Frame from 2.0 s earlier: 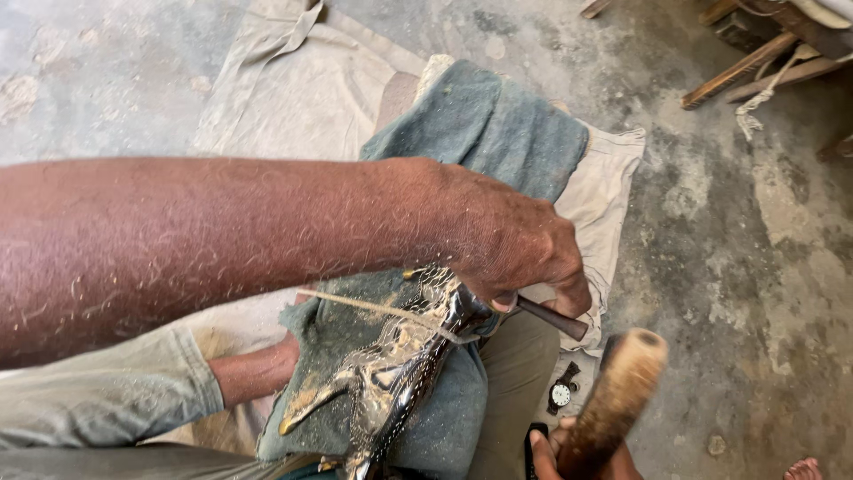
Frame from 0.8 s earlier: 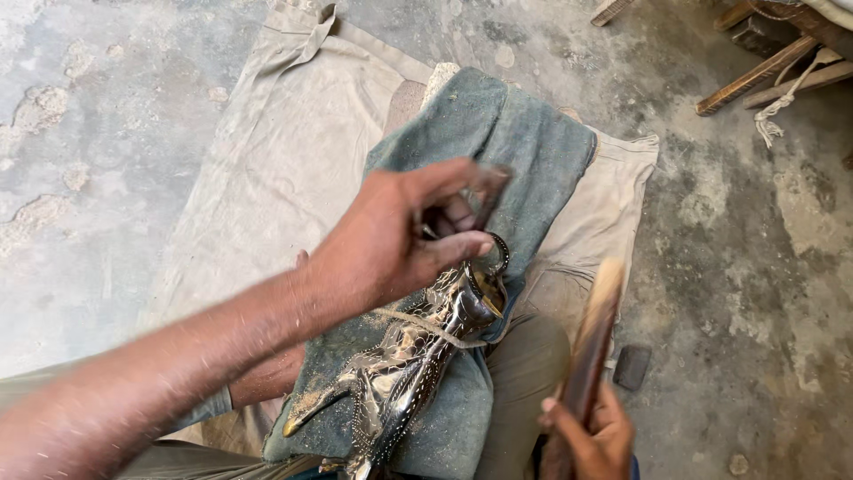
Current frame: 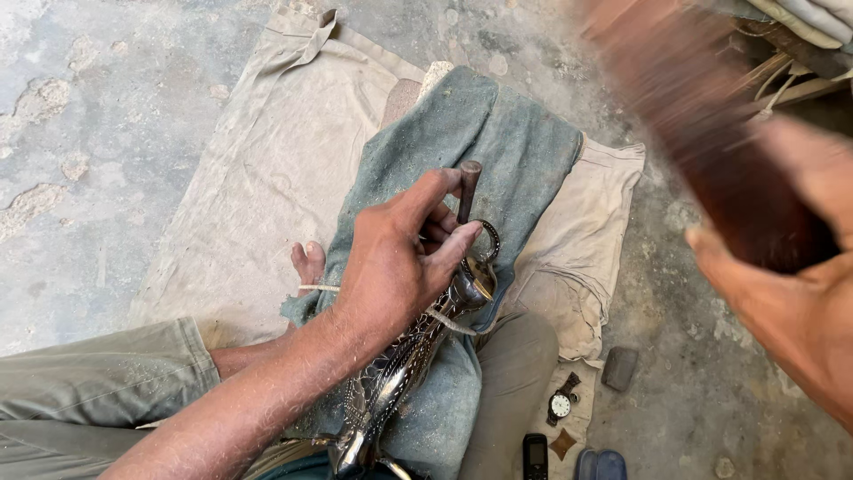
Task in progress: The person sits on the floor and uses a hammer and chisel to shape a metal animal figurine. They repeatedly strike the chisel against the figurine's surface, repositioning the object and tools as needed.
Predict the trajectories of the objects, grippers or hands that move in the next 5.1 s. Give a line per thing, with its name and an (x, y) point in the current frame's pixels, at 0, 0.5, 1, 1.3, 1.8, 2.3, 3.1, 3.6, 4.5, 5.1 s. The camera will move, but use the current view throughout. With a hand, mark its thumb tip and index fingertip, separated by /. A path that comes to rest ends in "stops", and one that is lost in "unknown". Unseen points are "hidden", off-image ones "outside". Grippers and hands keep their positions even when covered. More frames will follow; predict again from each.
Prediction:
shiny metal animal figurine: (400, 360) (400, 360) (400, 360) (400, 360) (400, 360) (400, 360) (400, 360) (435, 334) (507, 345) (481, 343)
dark metal chisel: (467, 200) (493, 216) (486, 223) (483, 219) (451, 209) (373, 238) (337, 410) outside hidden hidden
wooden mallet stick: (706, 140) (845, 189) (727, 224) (850, 229) (652, 292) (482, 414) hidden hidden hidden hidden
thin beige rope: (440, 317) (440, 317) (440, 317) (440, 317) (440, 317) (440, 317) (397, 382) (383, 437) (383, 354) (399, 357)
left hand: (475, 232)/(459, 181) (504, 246)/(498, 196) (493, 251)/(473, 221) (491, 248)/(479, 207) (467, 241)/(457, 185) (370, 266)/(379, 245) (369, 407)/(380, 385) outside/(349, 447) (380, 330)/(374, 298) (398, 308)/(406, 264)
right hand: (691, 219)/(690, 154) (738, 278)/(759, 274) (746, 310)/(785, 245) (729, 282)/(747, 279) (637, 362)/(672, 312) (491, 461)/(507, 412) (517, 348)/(533, 311) (487, 271)/(487, 256) (574, 382)/(606, 361) (616, 371)/(581, 353)

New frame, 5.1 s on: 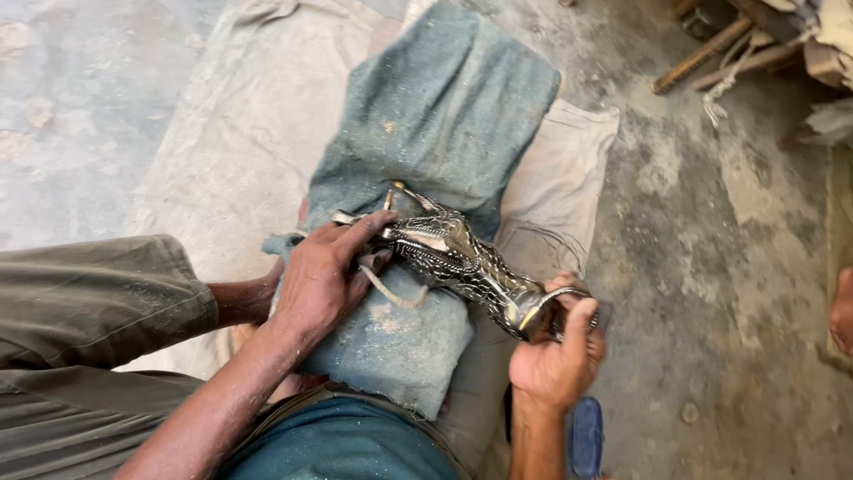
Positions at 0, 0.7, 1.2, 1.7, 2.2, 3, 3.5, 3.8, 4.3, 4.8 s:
shiny metal animal figurine: (467, 267) (478, 256) (477, 206) (432, 192) (432, 174) (451, 219) (445, 182) (432, 182) (439, 176) (456, 185)
thin beige rope: (386, 291) (403, 326) (415, 350) (329, 286) (324, 245) (421, 229) stops
left hand: (384, 254)/(392, 209) (453, 134)/(435, 108) (384, 381)/(394, 377) (433, 377)/(442, 348) (482, 254)/(472, 238) (468, 193)/(429, 163) (459, 163)/(406, 123) (451, 194)/(408, 146) (444, 192)/(415, 156) (479, 207)/(428, 137)
right hand: (593, 307)/(560, 294) (560, 368)/(546, 319) (568, 273)/(535, 244) (459, 306)/(467, 269) (543, 289)/(560, 261) (458, 335)/(458, 299) (447, 286)/(447, 251) (417, 314)/(424, 280) (451, 289)/(465, 256) (487, 252)/(489, 233)

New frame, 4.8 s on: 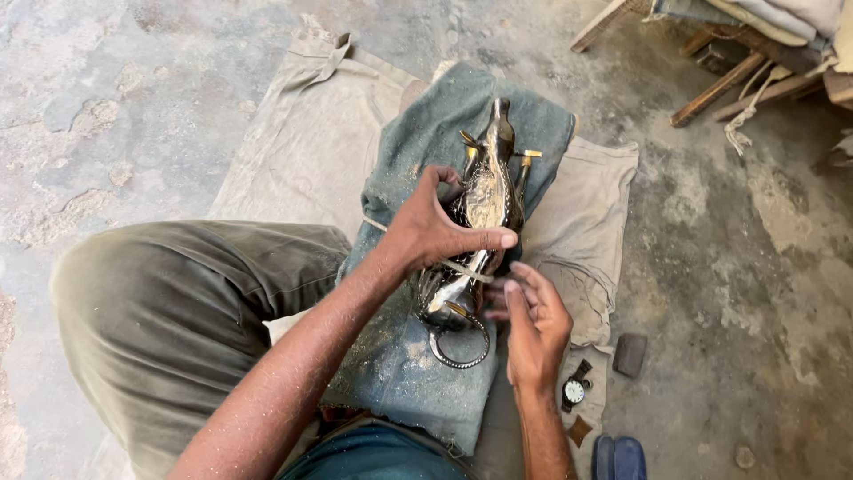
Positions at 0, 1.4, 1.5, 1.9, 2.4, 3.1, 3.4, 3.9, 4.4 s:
shiny metal animal figurine: (481, 224) (474, 224) (474, 224) (463, 223) (499, 230) (426, 206) (429, 205) (444, 206) (425, 214)
dark metal chisel: hidden (396, 162) (378, 153) hidden hidden hidden hidden hidden hidden
thin beige rope: (467, 271) (467, 271) (467, 271) (467, 271) (467, 271) (467, 271) (427, 271) (438, 148) (441, 152)
blue-green cloth: (413, 280) (430, 231) (422, 230) (467, 272) stops
left hand: (504, 244)/(453, 180) (421, 172)/(394, 151) (389, 171)/(382, 150) (408, 305)/(381, 256) (457, 334)/(422, 296) (455, 343)/(385, 304) (466, 341)/(395, 279) (474, 342)/(412, 263) (398, 329)/(389, 275)
right hand: (513, 287)/(515, 268) (503, 279)/(553, 225) (545, 284)/(563, 260) (539, 291)/(544, 276) (502, 293)/(498, 258) (447, 261)/(436, 235) (486, 272)/(480, 267) (489, 124)/(499, 120) (512, 330)/(497, 325)

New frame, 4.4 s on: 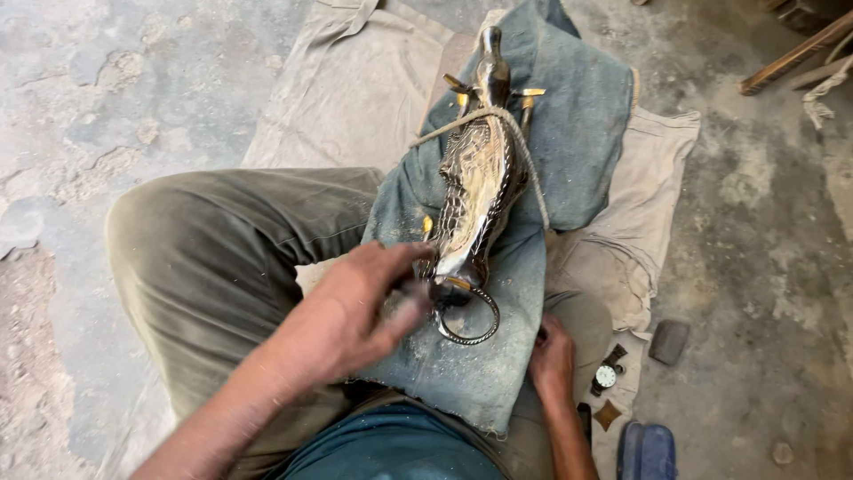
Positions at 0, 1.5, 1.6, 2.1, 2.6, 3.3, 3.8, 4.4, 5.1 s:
dark metal chisel: hidden (472, 228) (467, 221) (482, 228) (477, 219) (460, 221) (451, 216) (448, 230) (448, 229)
wooden mallet stick: hidden (589, 215) (585, 202) (698, 209) (757, 177) (638, 239) (684, 155) (611, 213) (576, 244)
left hand: (430, 305)/(421, 248) (475, 258)/(476, 196) (471, 255)/(473, 200) (472, 258)/(500, 206) (471, 255)/(494, 193) (456, 252)/(468, 205) (449, 252)/(456, 189) (442, 256)/(452, 206) (444, 259)/(454, 209)
right hand: (541, 309)/(525, 303) (662, 250)/(650, 208) (663, 268)/(639, 222) (667, 287)/(683, 223) (687, 289)/(709, 236) (650, 320)/(655, 272) (635, 272)/(643, 228) (626, 291)/(631, 251) (626, 292)/(628, 249)

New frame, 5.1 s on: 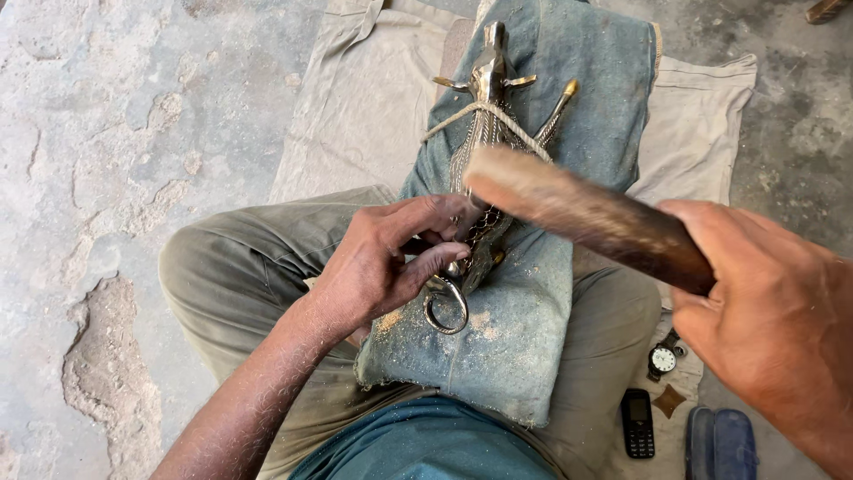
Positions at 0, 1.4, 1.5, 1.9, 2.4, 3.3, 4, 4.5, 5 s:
dark metal chisel: (467, 224) (467, 220) (473, 230) (474, 227) (472, 239) (486, 253) (525, 256) (532, 277) (533, 276)
wooden mallet stick: (606, 224) (664, 183) (633, 216) (773, 152) (616, 255) (620, 273) (711, 352) (688, 373) (633, 358)
left hand: (465, 255)/(470, 203) (472, 260)/(478, 205) (473, 264)/(479, 212) (472, 260)/(479, 206) (477, 265)/(490, 223) (480, 274)/(502, 231) (509, 276)/(542, 246) (508, 289)/(571, 263) (510, 281)/(575, 260)
right hand: (668, 271)/(666, 224) (687, 279)/(695, 217) (690, 275)/(701, 225) (661, 265)/(679, 210) (683, 293)/(701, 243) (668, 301)/(692, 268) (606, 396)/(642, 369) (595, 402)/(622, 384) (596, 400)/(620, 386)

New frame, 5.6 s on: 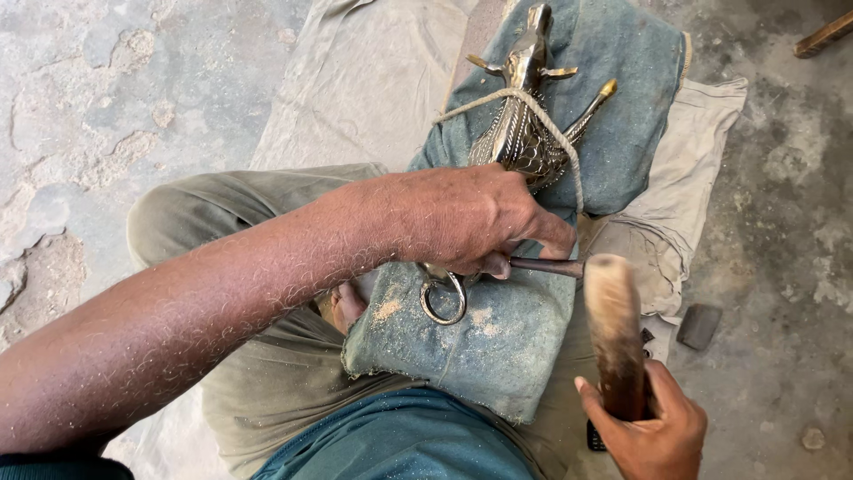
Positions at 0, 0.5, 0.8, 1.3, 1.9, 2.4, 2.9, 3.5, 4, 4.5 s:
shiny metal animal figurine: (514, 153) (514, 153) (514, 153) (514, 153) (514, 153) (514, 153) (514, 153) (514, 153) (514, 153) (518, 180)
dark metal chisel: (538, 265) (550, 261) (553, 257) (558, 252) (554, 246) (549, 235) (540, 224) (531, 213) (513, 199) (518, 123)
wooden mallet stick: (617, 347) (727, 356) (662, 337) (780, 362) (794, 335) (734, 311) (774, 285) outside (745, 230) (709, 283)
left hand: (506, 279)/(576, 252) (512, 280)/(586, 251) (514, 279)/(586, 248) (518, 273)/(586, 243) (517, 269)/(578, 235) (512, 259)/(558, 223) (513, 256)/(552, 211) (514, 245)/(552, 199) (503, 225)/(526, 178) (507, 149)/(517, 139)
right hand: (589, 388)/(613, 374) (615, 379)/(642, 366) (624, 381)/(649, 364) (646, 373)/(674, 366) (674, 375)/(707, 351) (686, 361)/(715, 353) (725, 349)/(755, 332) (775, 343)/(816, 321) (755, 329)/(781, 289) (575, 311)/(597, 296)

